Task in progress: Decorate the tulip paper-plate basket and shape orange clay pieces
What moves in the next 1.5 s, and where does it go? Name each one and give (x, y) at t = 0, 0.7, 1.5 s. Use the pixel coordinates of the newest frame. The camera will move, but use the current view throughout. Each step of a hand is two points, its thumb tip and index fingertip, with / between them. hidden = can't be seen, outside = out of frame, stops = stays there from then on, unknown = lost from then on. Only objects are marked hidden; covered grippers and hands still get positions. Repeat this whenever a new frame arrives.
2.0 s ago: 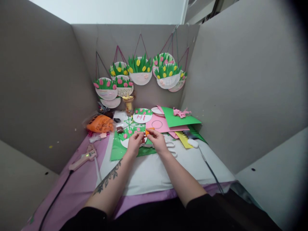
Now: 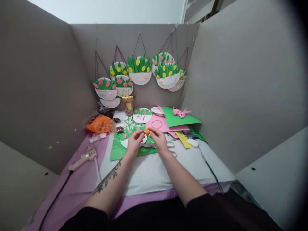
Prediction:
left hand: (145, 134)/(144, 131) (142, 132)/(143, 132) (139, 130)/(144, 134)
right hand: (150, 132)/(148, 128) (148, 133)/(148, 128) (144, 136)/(143, 132)

